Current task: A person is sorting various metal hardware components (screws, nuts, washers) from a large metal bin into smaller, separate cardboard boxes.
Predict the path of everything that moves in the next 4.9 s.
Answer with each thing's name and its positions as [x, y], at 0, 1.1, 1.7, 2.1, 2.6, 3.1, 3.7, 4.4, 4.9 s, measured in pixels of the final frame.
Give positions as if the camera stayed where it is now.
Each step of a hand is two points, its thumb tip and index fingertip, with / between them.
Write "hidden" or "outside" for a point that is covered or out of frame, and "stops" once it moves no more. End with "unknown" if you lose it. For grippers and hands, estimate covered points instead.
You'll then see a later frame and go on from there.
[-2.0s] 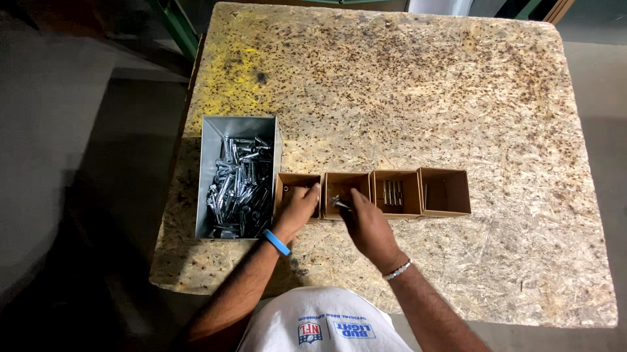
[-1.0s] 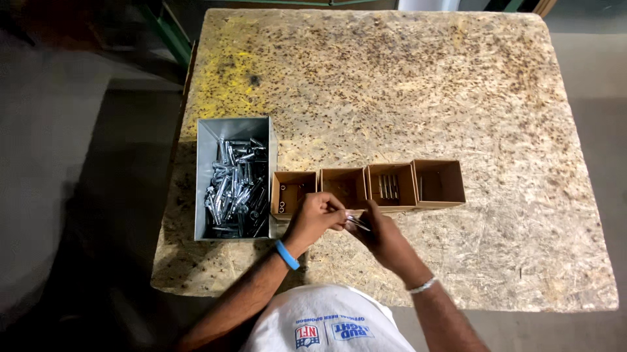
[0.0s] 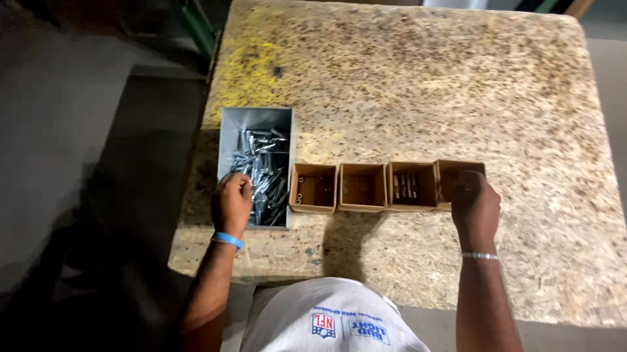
steel anchor bolt: hidden [331, 224] [332, 229] [330, 221] [327, 217] [331, 220] [338, 216] [355, 203] [397, 190]
left hand: [249, 183]/[250, 181] [329, 224]/[325, 223] [322, 222]/[323, 227] [323, 212]/[321, 218] [322, 212]/[320, 217] [325, 202]/[313, 219] [319, 188]/[309, 210] [335, 201]/[328, 203] [337, 188]/[337, 189]
right hand: [457, 183]/[458, 177] [338, 200]/[326, 205] [328, 232]/[327, 233] [328, 228]/[327, 218] [328, 228]/[319, 216] [328, 231]/[327, 218] [334, 222]/[342, 204] [364, 215]/[357, 202] [402, 211]/[400, 197]

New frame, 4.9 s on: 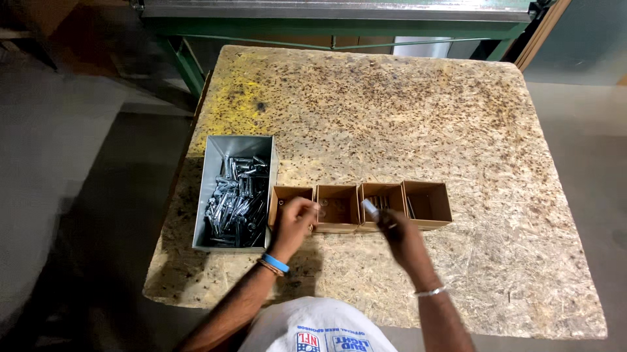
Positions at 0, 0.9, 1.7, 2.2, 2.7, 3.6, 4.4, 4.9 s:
steel anchor bolt: [372, 209] [423, 204] hidden hidden hidden hidden hidden hidden
steel anchor bolt: hidden hidden hidden hidden [230, 217] [248, 206] [325, 248] [322, 250]
left hand: [316, 208]/[317, 210] [229, 215]/[225, 213] [235, 225]/[229, 214] [232, 224]/[230, 223] [229, 223]/[228, 223] [232, 212]/[235, 208] [314, 245]/[303, 243] [316, 244]/[310, 253]
right hand: [378, 229]/[376, 216] [415, 210]/[422, 213] [400, 196]/[401, 192] [378, 210]/[377, 214] [383, 212]/[380, 214] [376, 210]/[369, 198] [330, 237]/[318, 243] [317, 260]/[317, 251]

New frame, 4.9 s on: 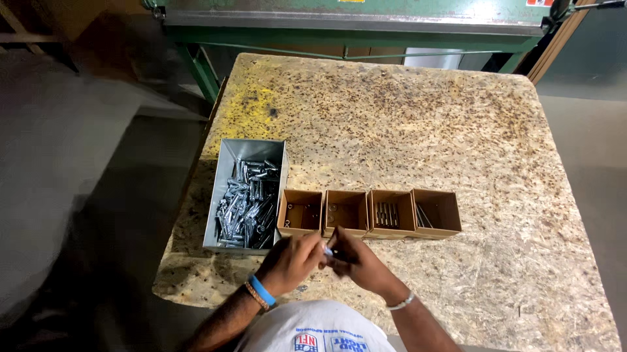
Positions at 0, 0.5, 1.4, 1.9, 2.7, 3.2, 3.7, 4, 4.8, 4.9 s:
steel anchor bolt: [329, 252] [318, 237] [326, 239] [352, 219] [384, 245] [404, 222] hidden hidden [347, 231] [342, 241]
metal anchor sleeve: hidden hidden hidden hidden [358, 212] [391, 212] [378, 208] hidden hidden hidden
left hand: [323, 246]/[316, 254] [313, 224]/[300, 242] [305, 216]/[298, 231] [303, 217]/[301, 218] [361, 210]/[360, 214] [382, 219]/[375, 214] [333, 205]/[334, 207] [324, 207]/[326, 212] [342, 221]/[346, 221] [343, 229]/[342, 233]
right hand: [324, 262]/[323, 253] [321, 242]/[317, 240] [320, 250]/[330, 235] [346, 227]/[352, 214] [366, 251]/[371, 243] [393, 228]/[399, 224] [387, 210]/[389, 211] [383, 207]/[383, 211] [358, 240]/[353, 221] [351, 250]/[345, 232]

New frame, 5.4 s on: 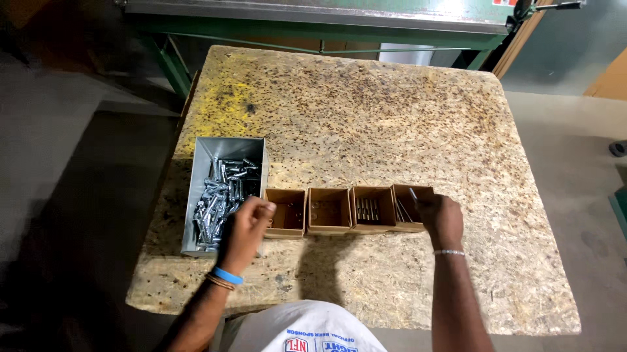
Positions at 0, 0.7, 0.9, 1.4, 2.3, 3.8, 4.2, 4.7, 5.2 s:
steel anchor bolt: hidden hidden hidden [298, 246] [301, 244] [318, 233] [339, 214] [322, 246] [373, 245]
metal anchor sleeve: hidden hidden hidden hidden hidden hidden hidden [318, 243] [347, 230]
left hand: [272, 208]/[272, 211] [234, 217]/[232, 218] [228, 222]/[232, 222] [288, 241]/[284, 247] [291, 231]/[283, 243] [289, 209]/[279, 225] [278, 217]/[272, 214] [316, 249]/[316, 248] [350, 232]/[349, 235]
right hand: [416, 208]/[418, 201] [356, 224]/[351, 210] [327, 237]/[319, 230] [295, 242]/[290, 247] [294, 254]/[295, 239] [312, 239]/[319, 231] [330, 216]/[339, 210] [322, 253]/[321, 240] [363, 253]/[362, 253]

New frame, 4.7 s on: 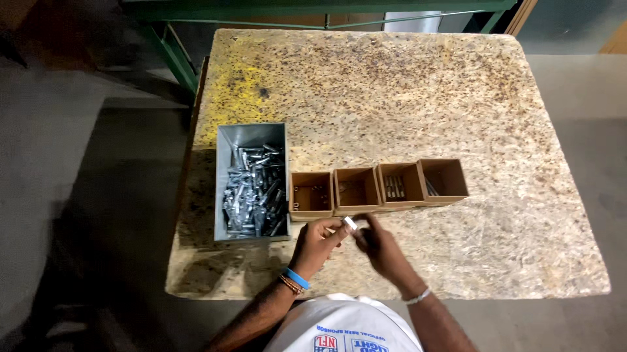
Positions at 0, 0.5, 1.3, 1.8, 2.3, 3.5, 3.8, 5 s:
steel anchor bolt: [353, 227] [404, 222] hidden hidden [438, 169] hidden hidden hidden
steel anchor bolt: hidden hidden hidden hidden hidden [338, 208] [365, 235] [350, 218]
metal anchor sleeve: [349, 224] [377, 209] hidden hidden hidden hidden hidden hidden
left hand: [347, 230]/[346, 229] [379, 211]/[379, 214] [379, 218]/[377, 213] [364, 226]/[365, 229] [312, 209]/[315, 208] [335, 222]/[334, 223] [351, 234]/[351, 225] [339, 204]/[333, 217]
right hand: [353, 233]/[351, 220] [395, 230]/[394, 231] [379, 174]/[383, 174] [384, 182]/[384, 178] [444, 168]/[441, 163] [372, 234]/[358, 220] [360, 240]/[353, 238] [344, 222]/[346, 212]

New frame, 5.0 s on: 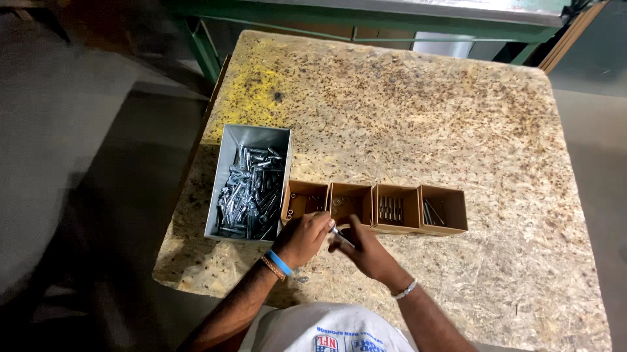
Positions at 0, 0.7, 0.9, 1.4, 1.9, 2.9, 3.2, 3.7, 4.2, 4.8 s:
steel anchor bolt: [340, 236] [338, 227] [341, 228] [354, 224] [354, 216] [373, 239] [392, 228] [422, 210] [447, 195] hidden
metal anchor sleeve: hidden hidden hidden hidden hidden [356, 255] [402, 205] hidden hidden hidden
left hand: [330, 220]/[323, 232] [334, 218]/[328, 228] [338, 216]/[327, 229] [320, 201]/[311, 211] [325, 221]/[322, 225] [356, 236]/[353, 239] [341, 228]/[341, 230] [316, 224]/[322, 233] [315, 226]/[319, 234] [265, 203]/[262, 197]
right hand: [334, 239]/[338, 229] [334, 237]/[335, 232] [336, 237]/[342, 228] [349, 233]/[360, 215] [352, 227]/[354, 221] [355, 249]/[357, 242] [392, 213]/[394, 211] [381, 201]/[388, 203] [448, 203]/[446, 195] [416, 213]/[415, 204]

